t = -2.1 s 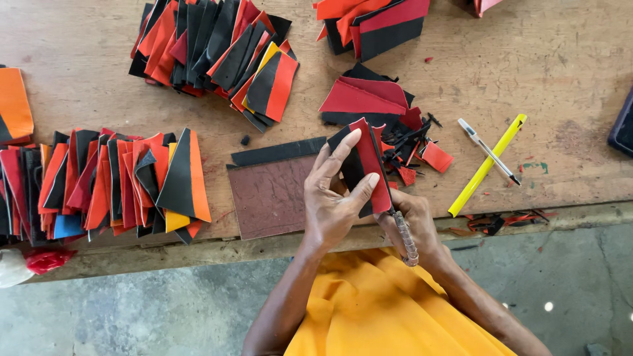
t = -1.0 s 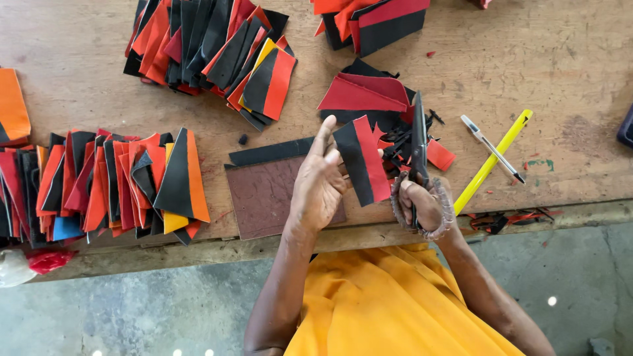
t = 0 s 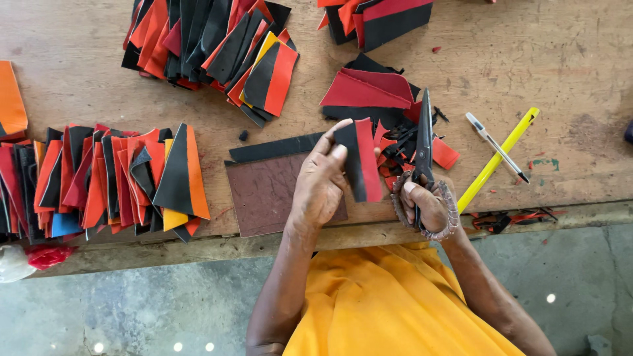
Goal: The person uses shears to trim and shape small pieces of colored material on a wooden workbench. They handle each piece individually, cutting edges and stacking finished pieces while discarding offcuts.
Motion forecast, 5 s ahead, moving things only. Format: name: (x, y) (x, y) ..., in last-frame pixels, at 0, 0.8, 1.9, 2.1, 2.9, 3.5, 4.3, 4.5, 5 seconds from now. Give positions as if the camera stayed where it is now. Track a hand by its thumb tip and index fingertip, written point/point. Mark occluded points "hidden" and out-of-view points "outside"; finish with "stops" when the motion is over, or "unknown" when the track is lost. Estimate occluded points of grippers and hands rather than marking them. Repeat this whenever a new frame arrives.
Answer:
metal shears with wrapped handles: (423, 172) (391, 227) (387, 223) (387, 223) (386, 223) (388, 224) (388, 227) (389, 221) (419, 185)
narrow black and red leather piece: (359, 160) (337, 194) (333, 183) (333, 184) (334, 184) (339, 196) (343, 203) (347, 205) (339, 165)
left hand: (339, 150)/(348, 126) (361, 187)/(362, 182) (348, 174)/(353, 170) (350, 174)/(354, 171) (349, 173)/(354, 171) (361, 185)/(365, 184) (362, 198)/(367, 194) (368, 199)/(370, 198) (309, 122)/(345, 126)
right hand: (407, 182)/(407, 195) (389, 258)/(397, 244) (386, 248)/(392, 245) (385, 247)/(391, 245) (390, 243)/(391, 244) (382, 240)/(390, 243) (386, 243)/(389, 244) (387, 236)/(386, 240) (414, 204)/(415, 214)

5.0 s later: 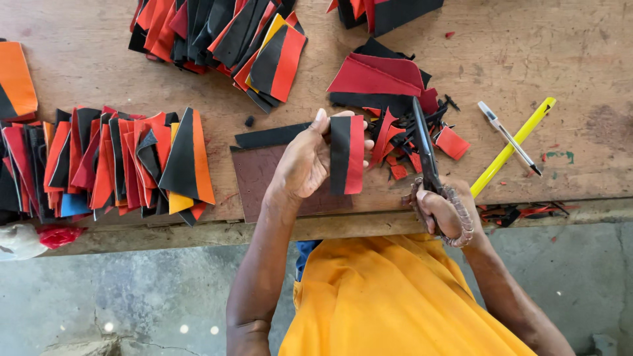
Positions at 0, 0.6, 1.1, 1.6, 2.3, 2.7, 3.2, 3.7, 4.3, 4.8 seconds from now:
metal shears with wrapped handles: (430, 176) (439, 167) (458, 164) (459, 164) (472, 166) (472, 165) (468, 163) (412, 214) (394, 215) (389, 217)
narrow black and red leather piece: (347, 154) (304, 46) (277, 66) stops
wide crimson and black leather piece: (374, 83) (374, 83) (374, 83) (388, 93) (367, 100) (362, 96) (366, 110) (339, 150) (336, 169) (337, 174)
left hand: (317, 110)/(354, 114) (313, 73)/(308, 15) (381, 33)/outside (396, 98)/(397, 70) (382, 84)/(391, 55) (380, 80)/(392, 60) (394, 103)/(398, 85) (363, 137)/(366, 138) (359, 156)/(364, 158) (363, 164)/(365, 163)
right hand: (425, 195)/(425, 205) (429, 186)/(433, 201) (445, 182)/(446, 194) (444, 179)/(444, 192) (453, 178)/(451, 193) (454, 177)/(448, 189) (449, 175)/(439, 184) (402, 233)/(399, 237) (390, 242)/(387, 247) (385, 240)/(387, 243)

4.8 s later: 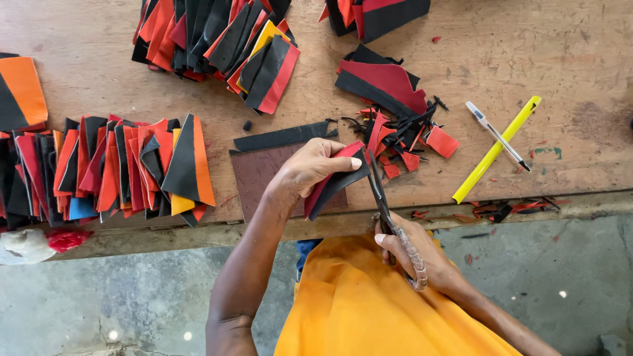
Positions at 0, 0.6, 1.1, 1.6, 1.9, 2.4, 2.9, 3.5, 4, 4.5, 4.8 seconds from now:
wide crimson and black leather piece: (336, 177) (336, 184) (335, 192) (336, 193) (336, 192) (343, 201) (343, 203) (346, 153) (321, 133) (328, 131) (332, 131)
left hand: (357, 164)/(360, 164) (358, 169)/(363, 171) (360, 176)/(367, 177) (361, 175)/(366, 177) (360, 175)/(364, 180) (368, 177)/(370, 188) (370, 180)/(373, 190) (322, 136)/(316, 124) (337, 149)/(330, 130) (351, 154)/(323, 114) (358, 160)/(343, 124)

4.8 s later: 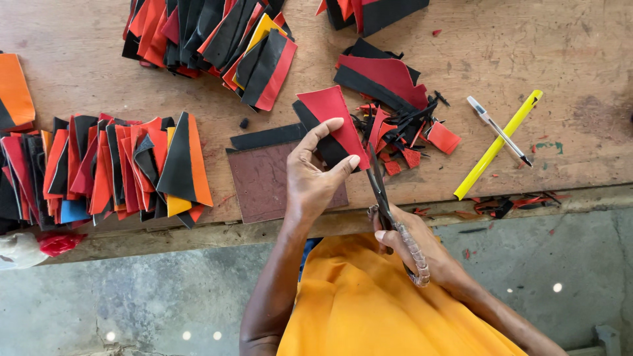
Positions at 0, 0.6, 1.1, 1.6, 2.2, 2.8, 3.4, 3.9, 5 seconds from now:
wide crimson and black leather piece: (330, 129) (325, 128) (326, 130) (324, 129) (326, 129) (330, 129) (338, 142) (338, 142) (350, 164)
left hand: (358, 159)/(341, 121) (355, 158)/(335, 120) (355, 160)/(337, 122) (355, 161)/(336, 123) (356, 160)/(337, 122) (357, 160)/(340, 122) (363, 169)/(352, 133) (359, 162)/(350, 133) (366, 181)/(354, 143)
right hand: (382, 236)/(382, 232) (375, 229)/(380, 228) (379, 223)/(378, 228) (375, 227)/(377, 228) (377, 230)/(377, 229) (377, 223)/(378, 233) (378, 229)/(383, 226) (380, 222)/(378, 228) (386, 223)/(381, 222)

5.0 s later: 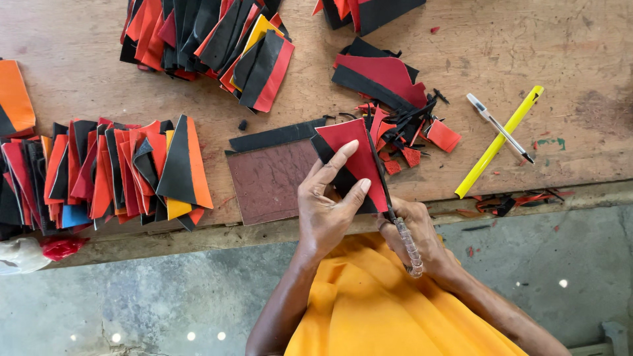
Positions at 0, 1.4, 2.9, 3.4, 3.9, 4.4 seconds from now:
metal shears with wrapped handles: (390, 209) (393, 210) (401, 216) (383, 217) stops
wide crimson and black leather piece: (351, 165) (358, 179) (323, 175) (330, 180) stops
left hand: (368, 182)/(355, 143) (372, 196)/(359, 151) (337, 164)/(337, 159) (351, 172)/(352, 168) stops
right hand: (388, 223)/(384, 222) (378, 215)/(374, 212) (397, 246)/(404, 247) (384, 244)/(390, 242) stops

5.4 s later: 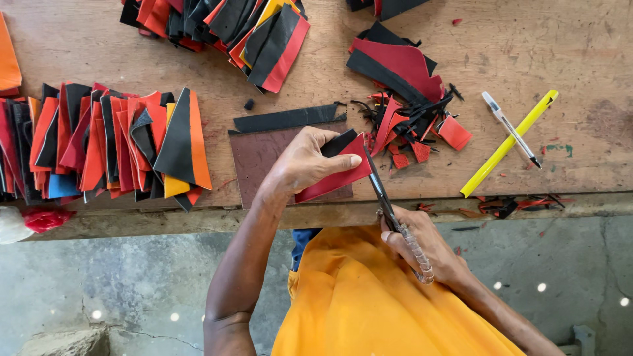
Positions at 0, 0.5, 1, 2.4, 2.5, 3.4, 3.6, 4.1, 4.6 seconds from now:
metal shears with wrapped handles: (387, 209) (388, 209) (389, 210) (392, 206) (392, 206) (396, 201) (395, 201) (398, 201) (406, 189)
wide crimson and black leather piece: (334, 167) (337, 167) (337, 168) (344, 175) (344, 175) (351, 177) (349, 178) (357, 186) (357, 172)
left hand: (358, 162)/(359, 153) (361, 162)/(361, 155) (362, 163)/(363, 156) (368, 164)/(370, 164) (367, 164)/(370, 163) (371, 161)/(373, 161) (372, 161)/(375, 162) (376, 163)/(378, 170) (361, 139)/(370, 142)
right hand: (387, 235)/(394, 236) (390, 233)/(392, 236) (390, 234)/(392, 236) (393, 229)/(392, 230) (393, 228)/(393, 231) (393, 221)/(391, 223) (392, 219)/(390, 225) (399, 223)/(396, 221) (398, 206)/(395, 213)

